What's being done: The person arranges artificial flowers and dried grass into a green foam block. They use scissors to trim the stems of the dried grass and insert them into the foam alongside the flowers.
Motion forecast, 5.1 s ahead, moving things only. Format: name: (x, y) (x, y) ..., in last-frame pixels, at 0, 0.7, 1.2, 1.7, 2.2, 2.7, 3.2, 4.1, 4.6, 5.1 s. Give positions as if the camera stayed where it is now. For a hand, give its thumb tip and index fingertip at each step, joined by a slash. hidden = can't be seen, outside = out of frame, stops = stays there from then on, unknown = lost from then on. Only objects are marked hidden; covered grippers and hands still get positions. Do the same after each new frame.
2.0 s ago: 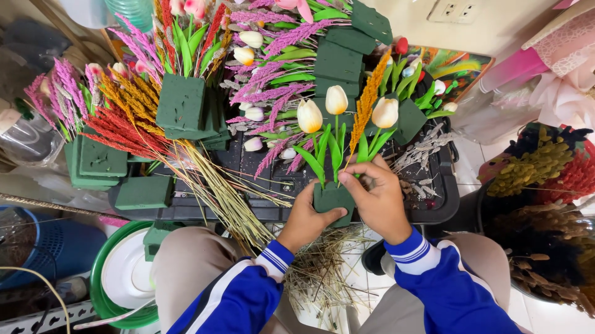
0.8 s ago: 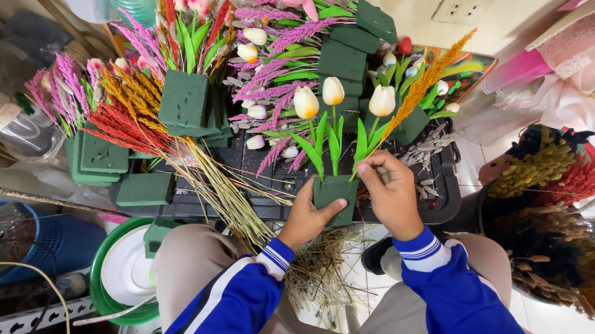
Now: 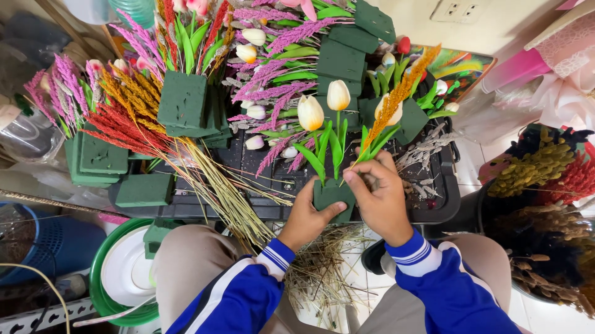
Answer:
green foam block with three white tulips: (334, 198) (330, 197) (330, 197) (334, 199) (333, 200) (323, 198) (327, 199) (326, 188) (335, 195) (330, 191)
orange dried grass stalk: (397, 98) (362, 103) (362, 102) (389, 95) (378, 96) (335, 113) (340, 117) (397, 134) (363, 96) (335, 93)
left hand: (341, 203)/(336, 188) (341, 204)/(334, 186) (340, 206)/(334, 189) (344, 207)/(338, 189) (343, 207)/(337, 189) (337, 205)/(332, 187) (338, 208)/(333, 190) (328, 202)/(317, 174) (339, 201)/(323, 180) (330, 198)/(321, 186)
right hand: (349, 174)/(347, 174) (344, 179)/(345, 179) (345, 177)/(346, 175) (356, 171)/(356, 170) (352, 174)/(352, 174) (339, 181)/(339, 180) (343, 178)/(344, 179) (318, 200)/(330, 169) (341, 186)/(336, 162) (349, 172)/(347, 172)

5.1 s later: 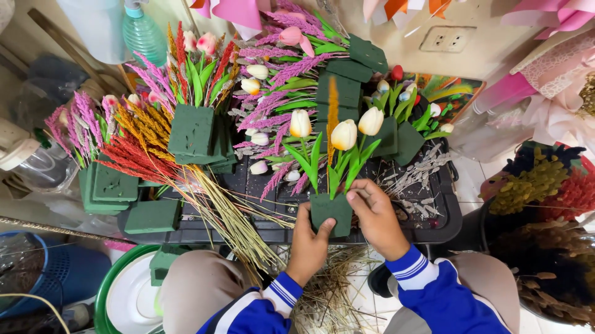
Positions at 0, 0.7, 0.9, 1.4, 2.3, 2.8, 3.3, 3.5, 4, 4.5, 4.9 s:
green foam block with three white tulips: (331, 212) (321, 196) (323, 187) stops
orange dried grass stalk: (332, 121) (316, 110) stops
red dried grass stalk: hidden hidden hidden hidden (133, 168) outside (196, 86) (286, 128) (301, 136) (307, 134) (308, 134)
scissors with dark blue handles: hidden (380, 200) (380, 200) (380, 200) (380, 200) (380, 200) (380, 200) (380, 200) (380, 200) (400, 188) (410, 186)
left hand: (331, 219)/(323, 208) (322, 201)/(314, 191) (318, 203)/(301, 185) (249, 189)/(249, 181) (167, 179)/(167, 186) (56, 159)/(57, 163) (215, 138)/(216, 140) (292, 167)/(289, 165) (308, 172)/(305, 170) (313, 171)/(310, 169) (312, 170)/(310, 168)
right hand: (348, 193)/(347, 194) (334, 204)/(331, 189) (336, 192)/(333, 179) (337, 187)/(338, 176) (342, 194)/(343, 180) (345, 194)/(345, 182) (338, 227)/(360, 225) (354, 225)/(371, 214) (375, 222)/(387, 202) (382, 215)/(392, 199) (400, 218)/(397, 200)

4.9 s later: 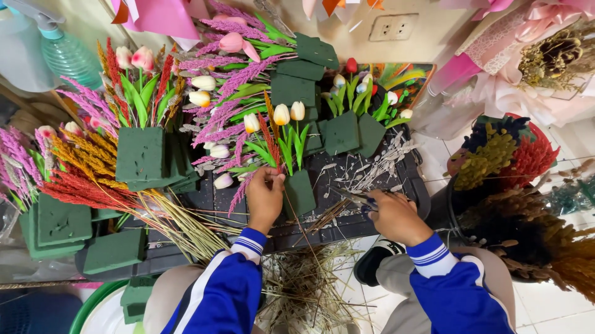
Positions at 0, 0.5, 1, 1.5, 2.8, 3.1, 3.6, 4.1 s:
scissors with dark blue handles: (361, 199) (368, 197) (360, 195) (360, 195) (340, 201) (330, 205) (329, 208) (323, 214)
right hand: (372, 213)/(368, 195) (365, 216)/(361, 197) (352, 220)/(347, 200) (346, 221)/(347, 197) (342, 219)/(340, 202) (338, 221)/(337, 204) (335, 224)/(335, 208) (334, 228)/(333, 212)

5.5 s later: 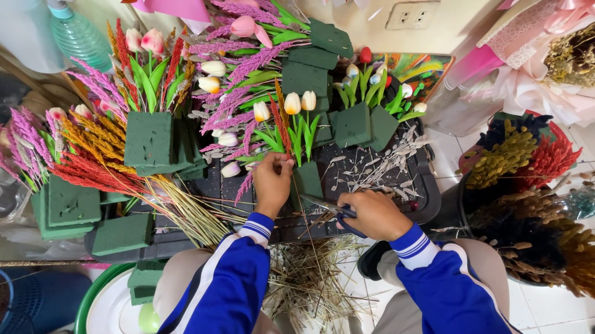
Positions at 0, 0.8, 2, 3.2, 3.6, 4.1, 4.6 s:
red dried grass stalk: (281, 129) (281, 129) (282, 130) (278, 129) (293, 139) (303, 148) (298, 153)
scissors with dark blue handles: (333, 207) (334, 207) (335, 207) (367, 187) (352, 185) stops
left hand: (289, 163)/(287, 161) (290, 163)/(288, 161) (291, 165)/(288, 163) (292, 164)/(288, 162) (302, 175)/(299, 173) (311, 183)/(308, 181) (313, 189)/(309, 185)
right hand: (345, 220)/(337, 204) (344, 220)/(337, 205) (347, 221)/(337, 202) (370, 203)/(372, 195) (358, 203)/(368, 191) (341, 203)/(342, 202) (318, 204)/(316, 202)

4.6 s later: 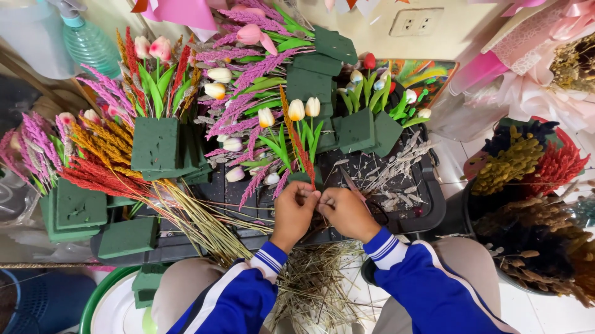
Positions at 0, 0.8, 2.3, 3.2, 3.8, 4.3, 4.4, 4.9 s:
green foam block with three white tulips: (305, 179) (304, 193) (309, 204) (315, 202) (318, 194) (310, 188) (307, 188) (312, 195)
orange dried grass stalk: (286, 115) (287, 117) (315, 126) (316, 124) (305, 115) (292, 114) (284, 116) (303, 108)
red dried grass stalk: (303, 158) (316, 142) (362, 141) (347, 146) (337, 139) (324, 115) (307, 107) (325, 126)
left hand: (318, 194)/(314, 190) (307, 196)/(298, 188) (308, 203)/(304, 191) (308, 204)/(304, 192) (307, 199)/(302, 186) (301, 193)/(293, 181) (297, 193)/(288, 181) (305, 196)/(299, 183)
right hand: (323, 209)/(321, 207) (322, 190)/(318, 189) (331, 177)/(327, 176) (327, 183)/(326, 183) (334, 192)/(333, 184) (335, 194)/(336, 183) (336, 196)/(337, 185) (333, 182)/(334, 175)

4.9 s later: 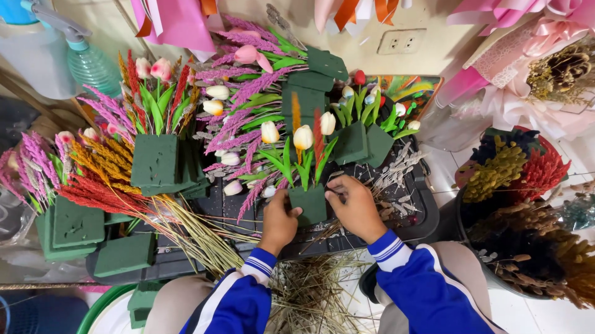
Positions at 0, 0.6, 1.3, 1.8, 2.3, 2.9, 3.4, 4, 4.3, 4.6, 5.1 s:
orange dried grass stalk: (297, 122) (306, 131) (306, 132) (305, 131) (307, 130) (301, 124) (305, 125) (306, 118) (303, 117) (298, 117) (297, 120)
red dried grass stalk: (318, 139) (337, 150) (339, 149) (335, 151) (334, 150) (332, 138) (338, 136) (342, 130) (330, 124) (325, 119) (323, 123)
left hand: (301, 208)/(295, 196) (301, 210)/(297, 198) (301, 209)/(298, 196) (301, 210)/(297, 195) (302, 207)/(296, 193) (304, 203)/(297, 189) (303, 206)/(297, 193) (307, 195)/(299, 182) (312, 196)/(301, 184) stops
right hand: (328, 193)/(329, 186) (320, 192)/(321, 190) (319, 189)/(320, 190) (318, 190)/(318, 190) (317, 191)/(319, 190) (319, 191)/(319, 186) (319, 186)/(319, 189) (316, 180)/(315, 180) (317, 178)/(314, 177) (318, 178)/(314, 177) (314, 182)/(313, 181)

